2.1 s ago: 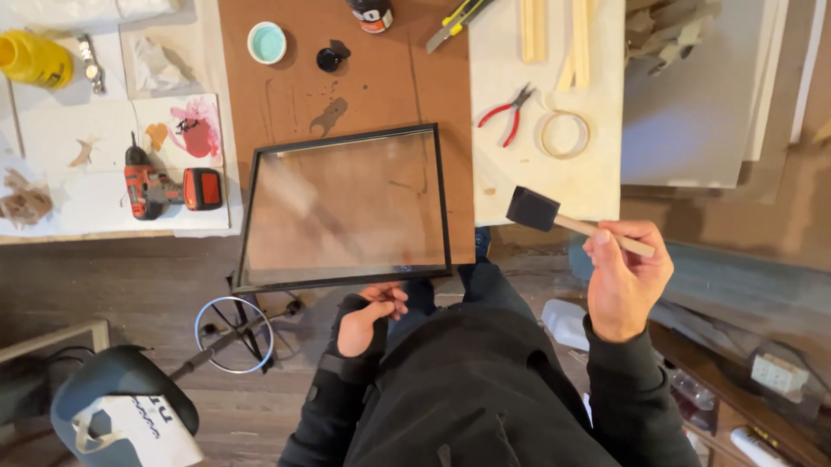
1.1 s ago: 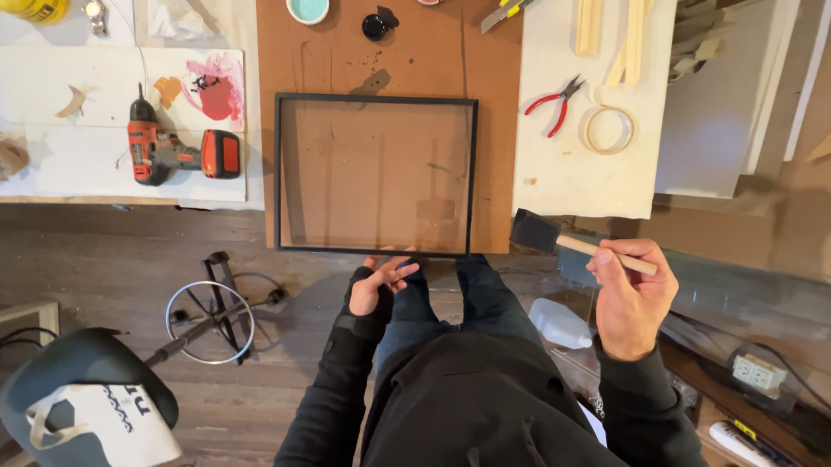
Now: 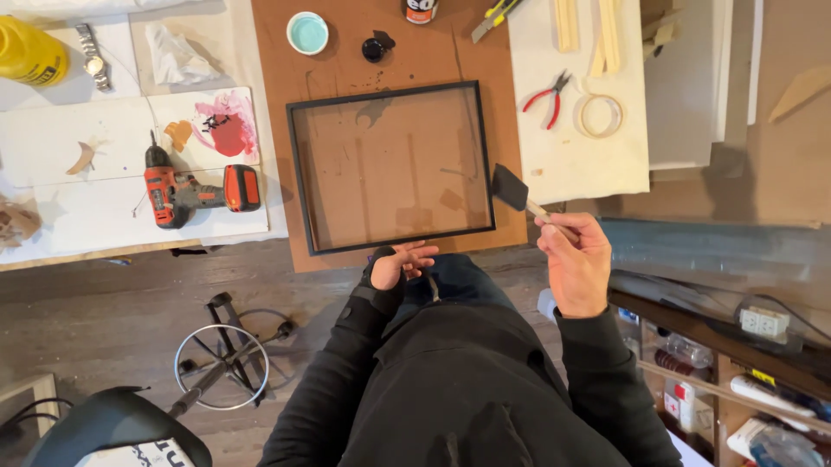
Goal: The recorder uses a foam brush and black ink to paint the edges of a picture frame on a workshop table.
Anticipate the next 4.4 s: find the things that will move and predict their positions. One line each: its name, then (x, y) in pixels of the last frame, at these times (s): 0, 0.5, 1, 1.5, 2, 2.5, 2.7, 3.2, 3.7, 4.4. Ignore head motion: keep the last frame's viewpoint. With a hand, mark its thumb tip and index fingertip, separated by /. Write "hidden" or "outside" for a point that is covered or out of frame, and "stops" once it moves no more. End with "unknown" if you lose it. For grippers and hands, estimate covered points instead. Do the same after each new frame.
black foam brush with wooden handle: (532, 208) (500, 168) (396, 179) (285, 194) (212, 133) (243, 172) (247, 181) (269, 260) (214, 339) (171, 360)
yellow plastic jar: (29, 53) (29, 53) (29, 53) (7, 50) (150, 205) (210, 255) (215, 260) (211, 281) (217, 308) (220, 327)
left hand: (412, 259)/(425, 240) (413, 254)/(424, 248) (51, 117)/(3, 80) (46, 82)/(8, 66) (146, 239)/(118, 202) (223, 294)/(165, 216) (232, 301)/(170, 226) (217, 329)/(159, 237) (247, 345)/(141, 280) (248, 361)/(142, 304)
right hand: (551, 230)/(556, 218) (519, 186)/(522, 175) (414, 195)/(417, 183) (300, 208)/(303, 197) (230, 150)/(225, 145) (266, 188)/(261, 185) (272, 194)/(264, 192) (303, 260)/(305, 253) (251, 335)/(244, 337) (212, 383)/(182, 375)

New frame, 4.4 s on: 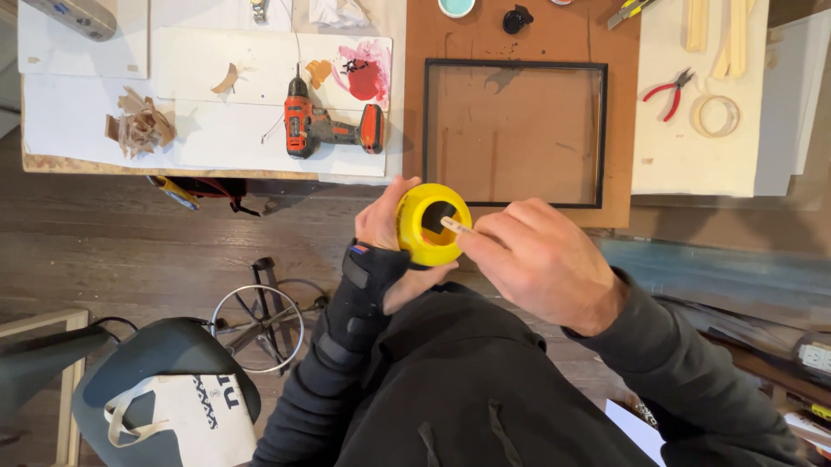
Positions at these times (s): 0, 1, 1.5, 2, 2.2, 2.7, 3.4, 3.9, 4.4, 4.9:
black foam brush with wooden handle: (451, 224) outside outside outside outside outside (20, 99) (33, 103) (42, 69) outside
yellow plastic jar: (434, 224) (76, 149) outside outside (2, 49) (63, 83) (76, 112) (65, 110) (61, 75) outside
stainless steel thermos: (71, 13) (71, 13) outside outside outside outside outside (246, 92) (255, 102) (243, 66)
left hand: (449, 264)/(396, 179) (117, 175)/outside outside (25, 106)/outside (64, 112)/outside (140, 153)/(29, 12) (164, 183)/(67, 50) (165, 180)/(72, 60) (142, 136)/(75, 53) (114, 41)/outside
right hand: (483, 254)/(468, 238) (140, 73)/(132, 7) (60, 0)/outside outside outside outside outside (191, 107)/(102, 7) (176, 116)/(162, 28) (161, 70)/outside

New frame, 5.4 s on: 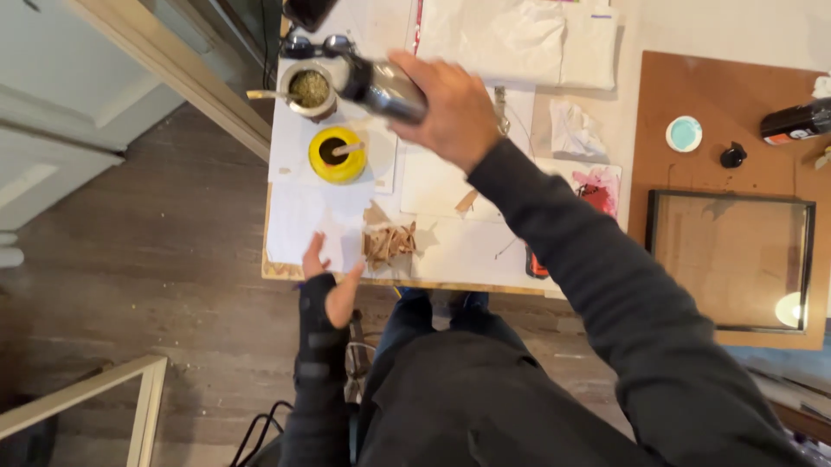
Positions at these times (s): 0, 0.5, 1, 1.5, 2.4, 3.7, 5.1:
stainless steel thermos: (383, 88) (362, 72) (363, 70) (351, 61) (335, 72) (358, 115) hidden
crumpled wad of brown tape: (388, 240) (388, 240) (388, 240) (388, 240) (388, 240) (374, 233) (431, 230)
left hand: (361, 267)/(312, 234) (382, 347)/(366, 325) (380, 349)/(363, 327) (381, 349)/(365, 326) (375, 347)/(361, 325) (379, 265)/(385, 227) (590, 361)/(574, 333)
right hand: (393, 128)/(397, 53) (348, 100)/(322, 41) (354, 91)/(316, 48) (330, 53)/(296, 43) (334, 120)/(342, 53) (606, 346)/(596, 342) (723, 244)/(684, 228)

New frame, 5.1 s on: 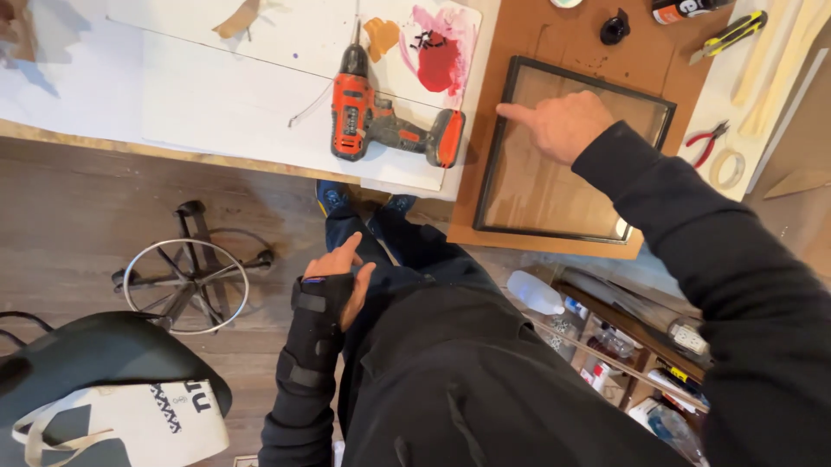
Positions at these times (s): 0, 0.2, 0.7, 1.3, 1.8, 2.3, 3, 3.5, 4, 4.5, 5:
black picture frame with glass: (574, 153) (574, 153) (574, 153) (574, 153) (574, 153) (571, 164) (568, 159) (554, 165) (547, 156) (531, 155) (575, 174)
left hand: (369, 267)/(356, 235) (359, 263)/(346, 231) (350, 253)/(337, 221) (356, 250)/(350, 222) (491, 208)/(484, 177) (490, 186)/(487, 171) (471, 174)/(470, 164) (467, 175)/(463, 164) (463, 173)/(461, 157) (470, 177)/(464, 155) (478, 177)/(468, 162)
right hand: (532, 138)/(500, 116) (529, 145)/(499, 124) (533, 130)/(519, 91) (516, 160)/(498, 152) (645, 185)/(654, 181) (651, 189)/(650, 178) (677, 59)/(676, 34) (756, 87)/(725, 75) (728, 171)/(719, 181) (615, 271)/(585, 260) (689, 213)/(632, 198)

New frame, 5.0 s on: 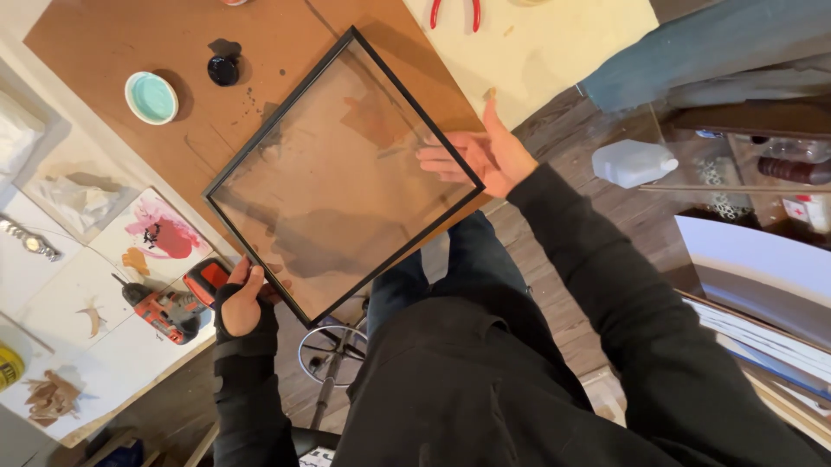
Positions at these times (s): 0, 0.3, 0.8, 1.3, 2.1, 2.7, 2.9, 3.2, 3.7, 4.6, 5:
black picture frame with glass: (344, 178) (348, 174) (342, 200) (397, 188) (442, 162) (321, 202) (304, 206) (287, 209) (276, 215) (261, 212) (249, 217)
left hand: (253, 268)/(258, 249) (268, 270)/(273, 250) (291, 253)/(295, 229) (315, 202)/(328, 182) (312, 193)/(322, 175) (241, 294)/(245, 273) (222, 295)/(222, 272) (212, 295)/(206, 270) (205, 289)/(203, 264) (204, 285)/(205, 261) (191, 290)/(194, 263)
right hand: (500, 98)/(430, 138) (492, 86)/(426, 133) (487, 254)/(448, 216) (573, 248)/(551, 241) (637, 226)/(621, 213) (447, 132)/(436, 145) (432, 130)/(426, 140) (417, 105)/(418, 109) (215, 66)/(197, 59) (222, 64)/(190, 59) (166, 28)/(165, 45)

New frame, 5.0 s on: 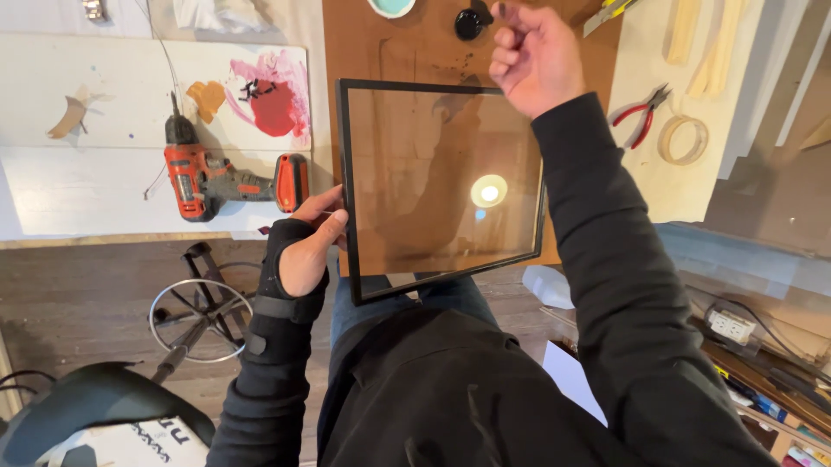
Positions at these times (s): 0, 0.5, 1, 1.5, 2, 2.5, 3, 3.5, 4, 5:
black picture frame with glass: (444, 187) (446, 188) (448, 187) (450, 187) (451, 188) (450, 183) (450, 186) (453, 186) (453, 187) (470, 175)
left hand: (341, 215)/(347, 188) (341, 218)/(351, 190) (340, 219)/(352, 193) (340, 222)/(357, 192) (340, 223)/(356, 193) (341, 220)/(358, 190) (342, 225)/(358, 191) (344, 228)/(362, 192) (344, 230)/(361, 192) (380, 222)/(405, 181)
right hand: (523, 10)/(502, 15) (506, 33)/(483, 16) (495, 44)/(475, 24) (491, 44)/(471, 23) (513, 10)/(500, 8) (502, 35)/(479, 18) (494, 43)/(474, 21) (503, 23)/(484, 16) (522, 3)/(510, 6) outside

